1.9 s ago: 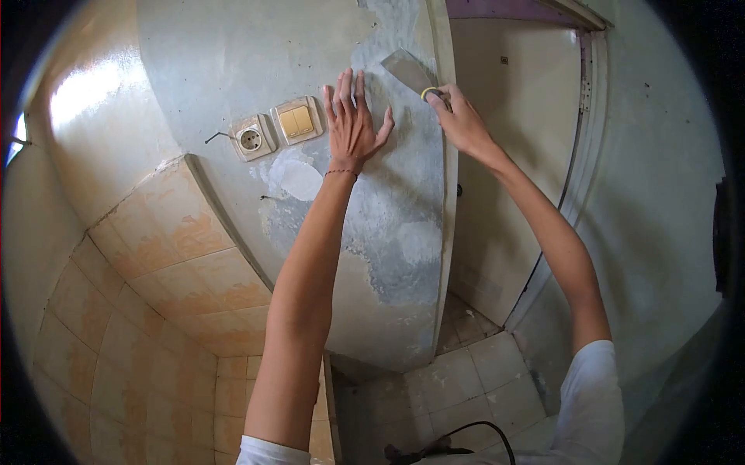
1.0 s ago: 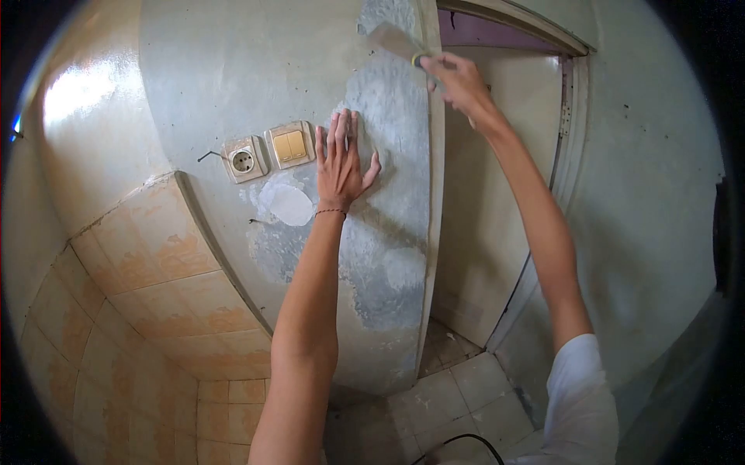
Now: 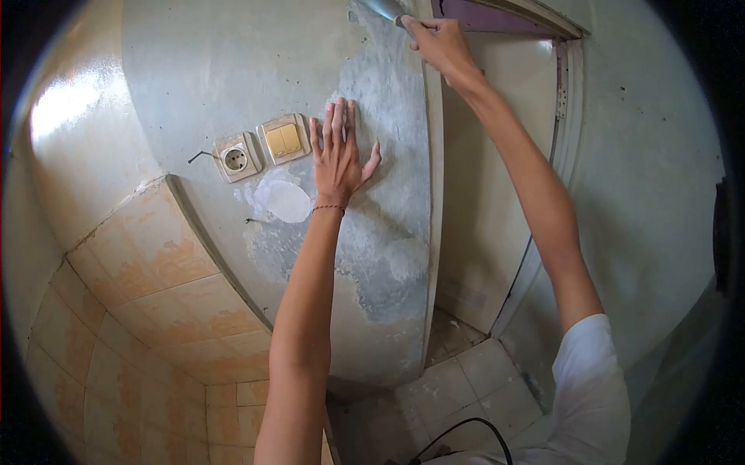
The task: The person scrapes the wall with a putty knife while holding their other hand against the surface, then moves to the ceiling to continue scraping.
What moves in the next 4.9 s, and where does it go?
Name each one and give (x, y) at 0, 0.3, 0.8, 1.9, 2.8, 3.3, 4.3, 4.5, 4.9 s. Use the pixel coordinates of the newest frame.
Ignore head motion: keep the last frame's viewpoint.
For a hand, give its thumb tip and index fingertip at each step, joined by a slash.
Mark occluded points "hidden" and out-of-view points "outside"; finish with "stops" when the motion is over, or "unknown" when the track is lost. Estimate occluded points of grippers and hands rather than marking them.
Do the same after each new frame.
putty knife with grey and yellow handle: (395, 15) (387, 13) (382, 11) (381, 16) (371, 11) outside (387, 7) (393, 4) (394, 7)
right hand: (401, 19)/(408, 33) (390, 17)/(395, 29) (384, 16)/(388, 34) (384, 21)/(382, 44) (373, 12)/(364, 26) outside/(370, 10) (391, 9)/(384, 21) (395, 8)/(385, 20) (398, 2)/(388, 15)

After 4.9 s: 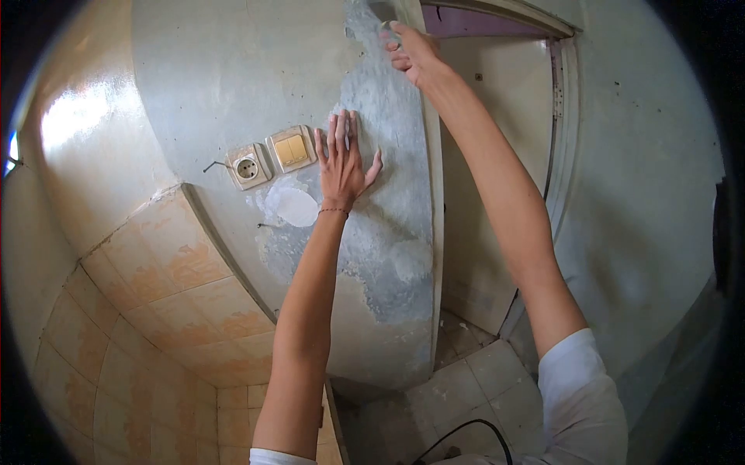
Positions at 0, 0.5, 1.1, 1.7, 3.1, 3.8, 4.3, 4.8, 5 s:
putty knife with grey and yellow handle: (387, 22) (383, 8) (369, 13) (392, 64) (426, 150) (418, 124) stops
right hand: (389, 17)/(381, 29) (382, 14)/(381, 27) (374, 22)/(376, 38) (397, 68)/(396, 86) (435, 158)/(422, 172) (426, 126)/(418, 153) (426, 131)/(416, 158) (423, 125)/(414, 153) (424, 121)/(417, 149)

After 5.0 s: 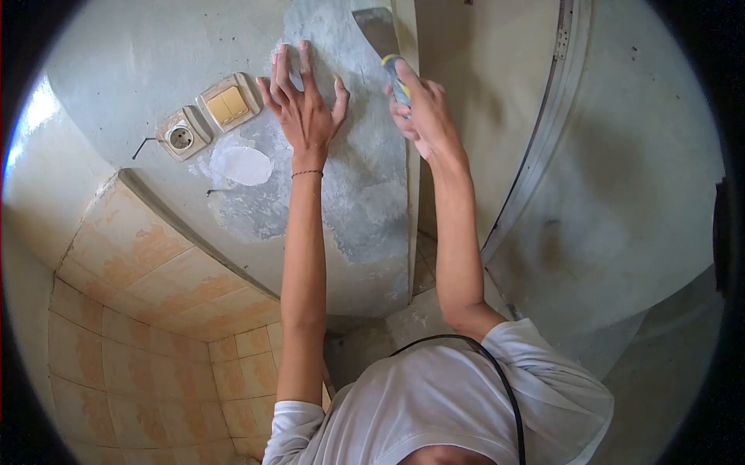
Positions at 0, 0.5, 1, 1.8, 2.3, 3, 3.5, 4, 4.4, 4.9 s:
putty knife with grey and yellow handle: (389, 56) (389, 57) (387, 58) (382, 61) (382, 15) (403, 171) (333, 171) (291, 151) stops
left hand: (340, 82)/(305, 44) (340, 81)/(305, 43) (338, 80)/(306, 42) (339, 81)/(302, 42) (340, 85)/(304, 47) (332, 174)/(299, 156) (317, 193)/(282, 177) (282, 178)/(252, 159) (286, 173)/(255, 151) unknown
right hand: (398, 57)/(387, 90) (400, 61)/(390, 93) (398, 60)/(388, 94) (392, 63)/(379, 99) (397, 25)/(382, 58) (410, 178)/(399, 181) (337, 188)/(344, 158) (290, 168)/(300, 141) (296, 166)/(300, 141) (297, 166)/(297, 139)

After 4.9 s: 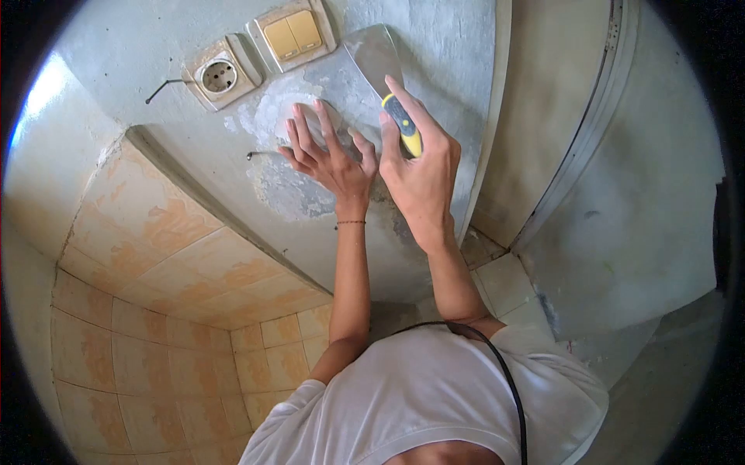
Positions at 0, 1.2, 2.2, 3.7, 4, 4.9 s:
putty knife with grey and yellow handle: (387, 92) (381, 98) (396, 88) (396, 81) (395, 85) (394, 74)
right hand: (391, 119)/(393, 86) (388, 130)/(384, 98) (395, 111)/(391, 79) (395, 110)/(390, 77) (387, 102)/(382, 66) (397, 112)/(389, 76)

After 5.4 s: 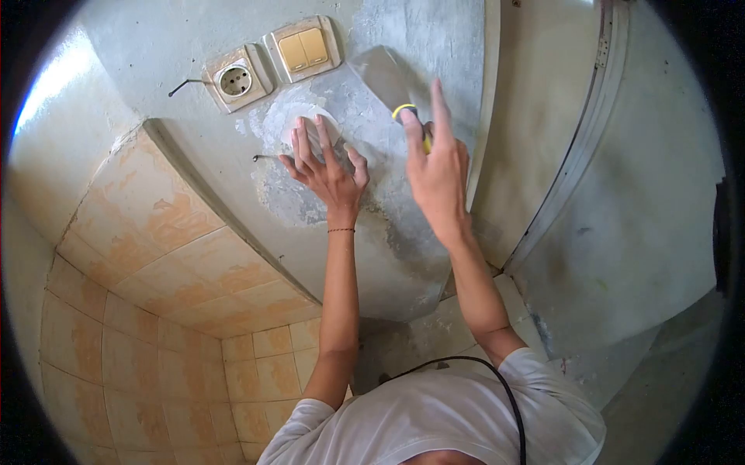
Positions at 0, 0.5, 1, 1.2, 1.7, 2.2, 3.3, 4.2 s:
putty knife with grey and yellow handle: (398, 102) (421, 98) (420, 87) (419, 87) (403, 70) (411, 64) (400, 75) (395, 87)
right hand: (400, 118)/(409, 103) (426, 117)/(433, 120) (433, 101)/(445, 105) (427, 101)/(431, 118) (409, 85)/(413, 103) (413, 79)/(414, 92) (401, 91)/(404, 102) (394, 101)/(400, 99)

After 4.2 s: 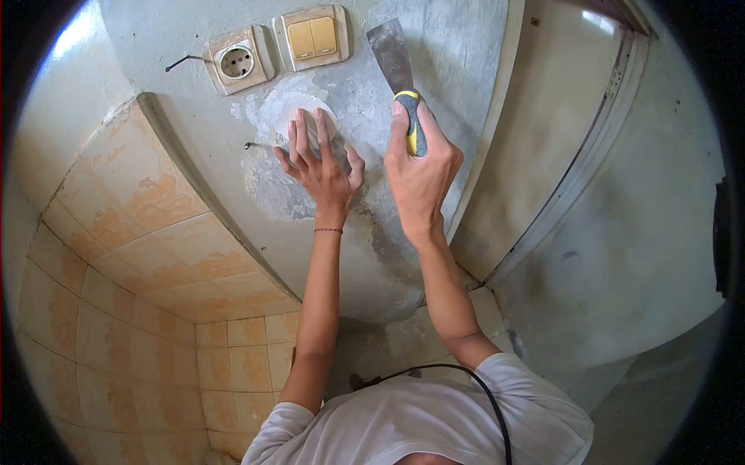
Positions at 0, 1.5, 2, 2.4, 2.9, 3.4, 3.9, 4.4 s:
putty knife with grey and yellow handle: (403, 90) (458, 227) (392, 240) (373, 239) (372, 234) (364, 231) (367, 234) (374, 237)
left hand: (348, 149)/(317, 110) (342, 204)/(309, 183) (332, 240)/(295, 231) (356, 242)/(291, 229) (357, 243)/(285, 233) stops
right hand: (400, 104)/(406, 102) (464, 237)/(454, 233) (401, 253)/(393, 243) (381, 248)/(384, 253) (375, 241)/(378, 242) (372, 241)/(374, 242) (373, 242)/(377, 246) (380, 245)/(388, 250)

